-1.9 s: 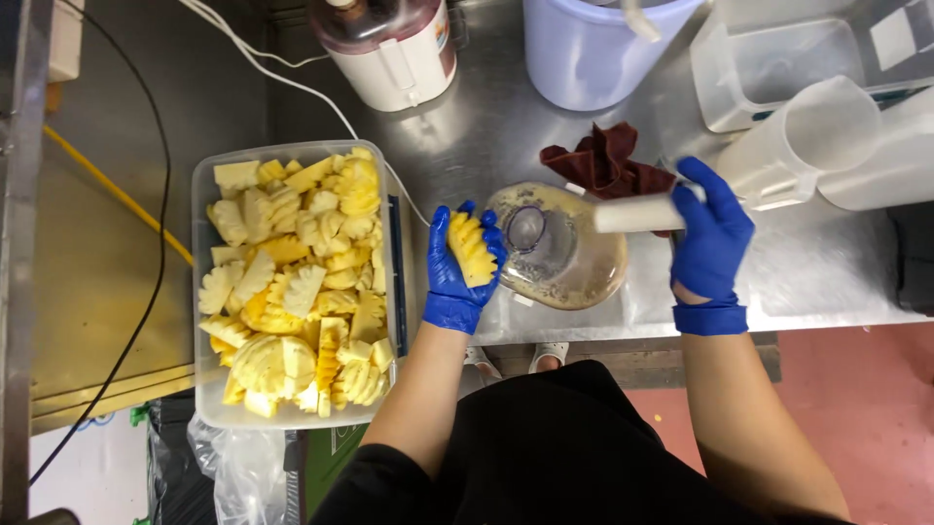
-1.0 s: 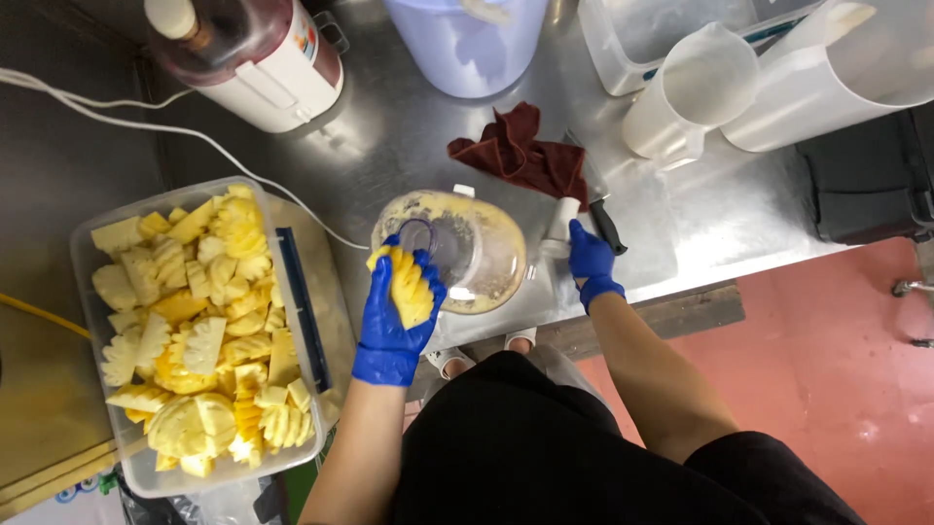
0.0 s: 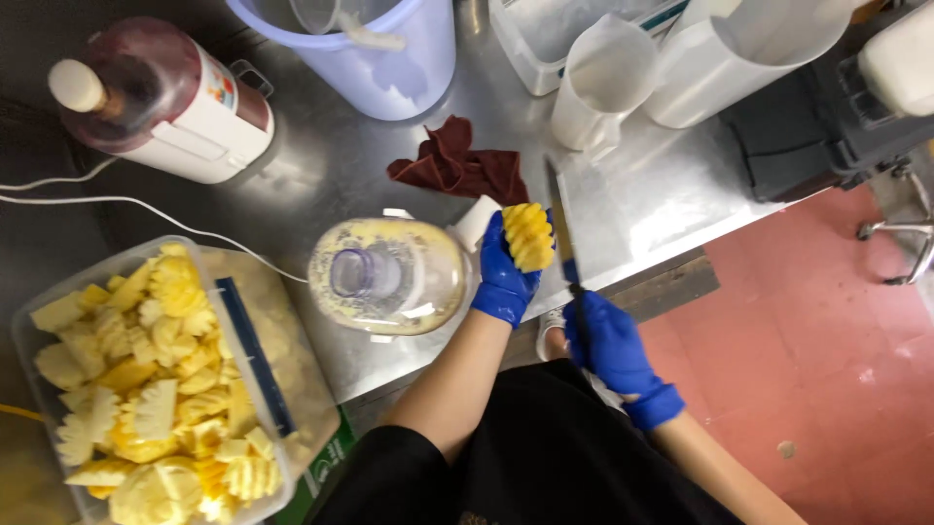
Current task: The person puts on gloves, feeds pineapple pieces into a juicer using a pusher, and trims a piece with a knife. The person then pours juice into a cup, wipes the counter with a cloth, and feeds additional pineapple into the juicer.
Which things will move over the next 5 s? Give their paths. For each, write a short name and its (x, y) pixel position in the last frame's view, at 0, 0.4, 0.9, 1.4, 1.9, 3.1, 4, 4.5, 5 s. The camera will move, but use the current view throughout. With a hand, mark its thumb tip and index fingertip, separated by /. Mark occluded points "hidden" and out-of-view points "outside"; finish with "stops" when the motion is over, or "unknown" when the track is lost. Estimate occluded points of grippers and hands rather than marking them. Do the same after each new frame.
white cylindrical juicer pusher: (474, 222) (474, 222) (474, 222) (474, 222) (474, 222) (474, 222) (474, 222) (470, 238) (383, 227)
black-handled knife: (568, 262) (620, 245) (598, 244) (597, 238) (611, 215) (522, 229) stops
large ridged pineapple chunk: (527, 236) (573, 208) (580, 220) (572, 224) (539, 242) (274, 293) (255, 302) (316, 287) (298, 293)
left hand: (499, 210)/(516, 220) (543, 182)/(556, 212) (551, 198)/(574, 209) (548, 202)/(565, 197) (528, 233)/(534, 216) (305, 309)/(288, 276) (283, 295)/(229, 279) (330, 281)/(303, 264) (317, 313)/(296, 298)
right hand: (588, 300)/(572, 313) (638, 260)/(620, 276) (616, 261)/(608, 267) (621, 247)/(621, 279) (617, 232)/(614, 240) (291, 299)/(247, 262) (401, 222)/(391, 208) (465, 251)/(452, 226) (323, 282)/(338, 200)

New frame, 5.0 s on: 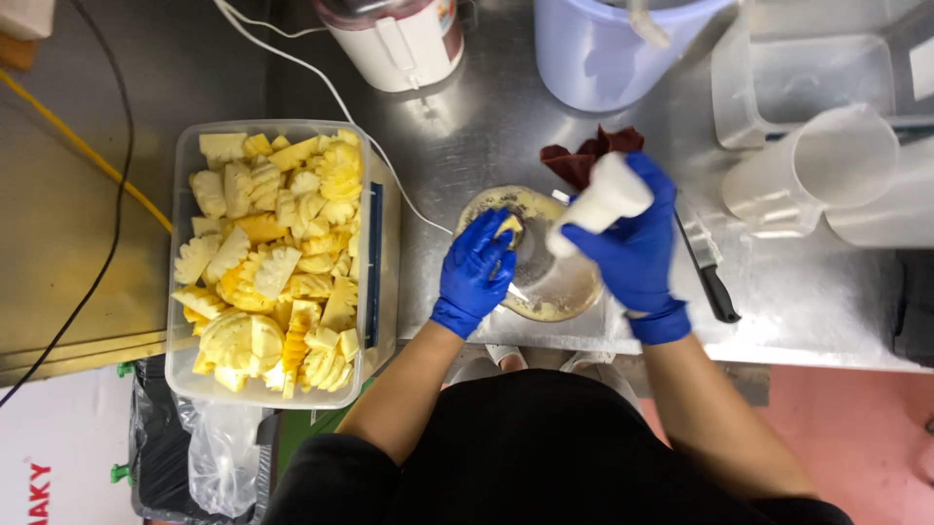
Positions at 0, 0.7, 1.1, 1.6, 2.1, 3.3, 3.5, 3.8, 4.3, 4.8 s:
white cylindrical juicer pusher: (598, 204) (485, 225) (489, 227) (489, 232) (492, 235) (471, 246) (468, 248) (564, 209) (512, 229) (483, 236)
handful of pale pineapple pieces: hidden hidden hidden hidden (323, 244) (359, 263) (406, 242) (486, 226) hidden hidden
left hand: (511, 255)/(512, 233) (294, 302)/(275, 258) (295, 278)/(295, 248) (259, 275)/(242, 245) (305, 229)/(322, 202) (351, 243)/(338, 226) (386, 226)/(382, 199) (487, 215)/(481, 191) (430, 257)/(433, 222) (289, 285)/(303, 254)
right hand: (568, 235)/(634, 164) (413, 237)/(428, 213) (425, 234)/(429, 214) (432, 240)/(439, 215) (452, 245)/(456, 215) (418, 258)/(413, 225) (455, 257)/(448, 223) (549, 222)/(554, 178) (483, 234)/(478, 199) (444, 245)/(429, 219)

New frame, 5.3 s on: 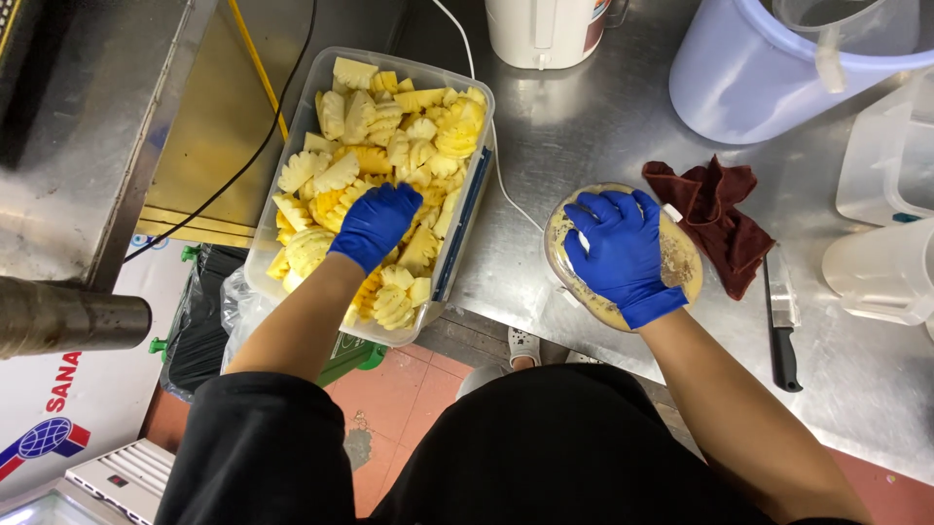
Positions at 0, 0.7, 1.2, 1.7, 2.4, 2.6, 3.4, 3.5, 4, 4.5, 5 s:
white cylindrical juicer pusher: (582, 242) (703, 226) (603, 233) (580, 238) (637, 231) (678, 227) (796, 269) (783, 260) (659, 225) (597, 222) (595, 232)
pale ridged pineapple slices: hidden hidden hidden hidden (463, 205) (539, 203) (643, 219) (657, 221) (571, 173) (527, 199) (524, 194)
left hand: (411, 208)/(412, 201) (644, 244)/(645, 215) (438, 286)/(407, 249) (400, 284)/(396, 269) (446, 196)/(442, 180) (535, 197)/(532, 180) (671, 234)/(679, 221) (664, 229)/(670, 213) (554, 171)/(556, 156) (504, 190)/(509, 181) (505, 177)/(514, 171)
right hand: (572, 238)/(572, 213) (716, 210)/(730, 182) (597, 228)/(591, 205) (567, 235)/(571, 201) (618, 225)/(626, 198) (674, 217)/(688, 186) (801, 258)/(834, 234) (792, 248)/(823, 223) (659, 203)/(677, 176) (584, 223)/(587, 194) (586, 231)/(587, 198)

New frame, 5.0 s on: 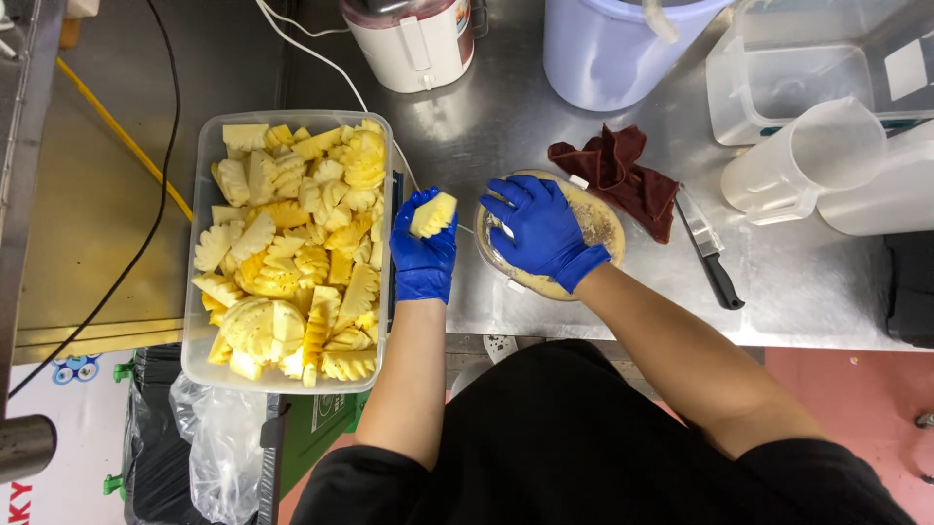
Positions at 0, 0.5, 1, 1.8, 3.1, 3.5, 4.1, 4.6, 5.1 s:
white cylindrical juicer pusher: (504, 229) (578, 184) (492, 234) (515, 226) (488, 275) (481, 268) (497, 201) (491, 218) (543, 209)
ridged yellow pineapple wedge: hidden hidden hidden hidden (403, 272) (412, 269) (413, 272) (421, 262) (471, 199)
left hand: (409, 204)/(417, 196) (537, 206)/(540, 191) (355, 303)/(362, 269) (336, 290)/(332, 277) (380, 276)/(400, 258) (392, 271)/(410, 253) (397, 273)/(406, 261) (402, 266)/(406, 251) (471, 204)/(459, 183)
right hand: (495, 231)/(485, 201) (578, 175)/(579, 137) (486, 234)/(468, 212) (505, 228)/(490, 203) (489, 237)/(485, 235) (477, 227)/(475, 226) (492, 210)/(496, 187) (477, 220)/(478, 181) (530, 213)/(528, 174)

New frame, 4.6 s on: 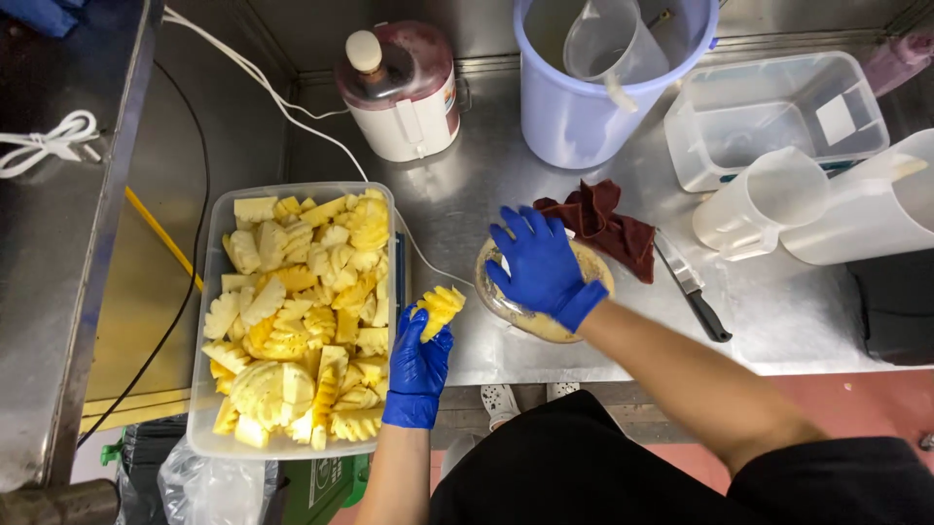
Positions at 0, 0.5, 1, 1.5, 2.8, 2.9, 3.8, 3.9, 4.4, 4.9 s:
white cylindrical juicer pusher: (505, 265) (553, 254) (639, 232) (511, 272) (506, 281) (505, 279) (685, 244) (679, 247) (539, 246) (523, 267)
ridged yellow pineapple wedge: (439, 309) (484, 249) hidden hidden hidden hidden hidden hidden hidden hidden
small deep-yellow pineapple pieces: hidden hidden hidden hidden hidden hidden (562, 261) (566, 262) (475, 252) (470, 267)
left hand: (421, 313)/(424, 299) (485, 253)/(473, 235) (582, 272)/(577, 234) (378, 305)/(368, 283) (362, 319)/(355, 294) (364, 320)/(351, 300) (557, 263)/(563, 252) (562, 261)/(566, 252) (456, 225)/(486, 239) (466, 242)/(477, 241)
right hand: (492, 268)/(492, 232) (541, 259)/(538, 224) (641, 221)/(652, 188) (505, 276)/(491, 258) (493, 280)/(487, 262) (493, 281)/(487, 264) (683, 238)/(686, 212) (678, 240)/(681, 214) (529, 246)/(521, 227) (514, 266)/(505, 247)

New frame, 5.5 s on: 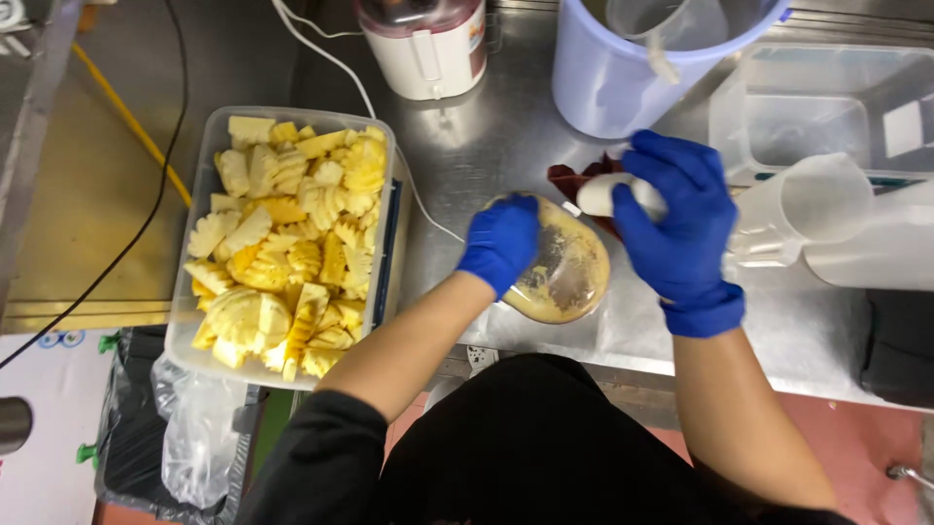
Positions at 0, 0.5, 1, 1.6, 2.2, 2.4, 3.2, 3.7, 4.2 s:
white cylindrical juicer pusher: (619, 197) (544, 213) (506, 243) (539, 221) (508, 242) (515, 239) (583, 213) (626, 235) (602, 232)
thin pineapple piece: hidden hidden (369, 232) (493, 232) hidden hidden hidden hidden hidden
bright yellow ridged pineapple chunk: (365, 163) (365, 163) (365, 163) (365, 163) (388, 146) (401, 138) (445, 188) (528, 236) hidden
left hand: (528, 223)/(529, 214) (501, 232)/(499, 215) (372, 236)/(364, 220) (477, 242)/(489, 228) (388, 173)/(376, 121) (393, 169)/(404, 127) (446, 189)/(444, 156) (543, 249)/(556, 224) (557, 253)/(566, 218)
right hand: (614, 193)/(620, 164) (549, 212)/(550, 189) (495, 244)/(485, 218) (525, 225)/(535, 181) (494, 242)/(488, 213) (500, 238)/(498, 212) (585, 213)/(595, 177) (642, 227)/(656, 192) (618, 221)/(630, 188)

